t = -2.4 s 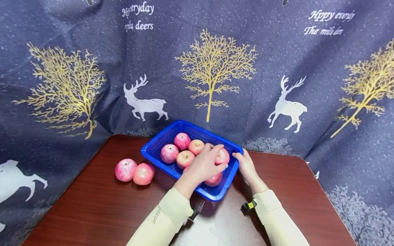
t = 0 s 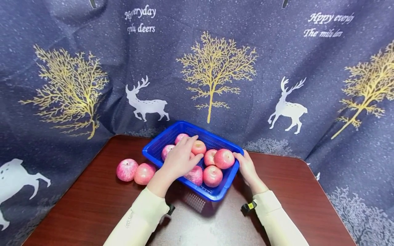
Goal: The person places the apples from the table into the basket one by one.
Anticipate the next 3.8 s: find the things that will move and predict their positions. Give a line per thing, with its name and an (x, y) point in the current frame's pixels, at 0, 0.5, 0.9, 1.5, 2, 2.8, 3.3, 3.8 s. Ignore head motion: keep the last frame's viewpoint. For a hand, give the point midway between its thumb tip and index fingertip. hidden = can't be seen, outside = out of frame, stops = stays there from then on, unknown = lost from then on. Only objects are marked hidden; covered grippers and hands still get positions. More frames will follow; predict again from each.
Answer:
left hand: (199, 146) (181, 142) (163, 139) (139, 140) (134, 147) (130, 160) (133, 163) (134, 166)

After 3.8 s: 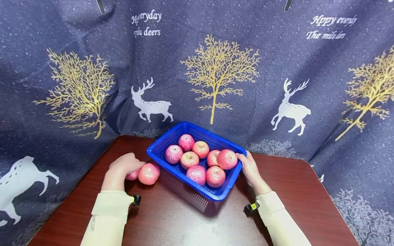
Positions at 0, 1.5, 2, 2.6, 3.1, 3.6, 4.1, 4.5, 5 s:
streaked pink apple: (132, 169) (125, 158) (124, 149) (128, 141) (138, 137) (148, 137) (161, 139) (171, 142) (185, 143)
left hand: (139, 165) (127, 153) (124, 141) (127, 133) (137, 130) (149, 130) (163, 133) (173, 136) (187, 139)

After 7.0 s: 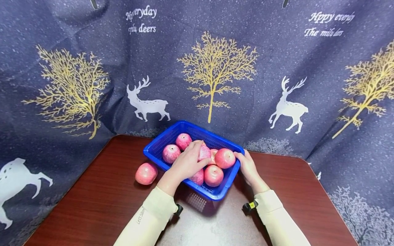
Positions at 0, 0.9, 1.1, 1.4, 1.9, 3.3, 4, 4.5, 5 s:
left hand: (206, 150) (206, 152) (206, 150) (203, 146) (190, 140) (149, 134) (143, 154) (152, 164) (155, 169)

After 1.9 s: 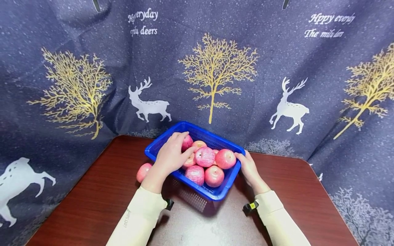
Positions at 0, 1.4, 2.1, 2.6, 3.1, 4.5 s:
left hand: (191, 141) (150, 134) (144, 154) (153, 164) (156, 169) (148, 170)

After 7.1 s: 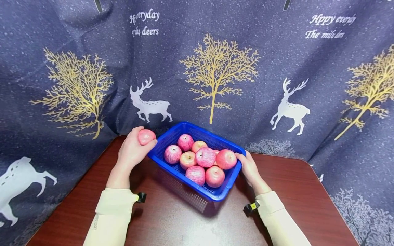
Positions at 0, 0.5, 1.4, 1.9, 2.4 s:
red apple: (146, 139) (153, 141) (168, 149) (173, 153) (175, 152)
left hand: (147, 134) (154, 136) (171, 147) (174, 150) (177, 153)

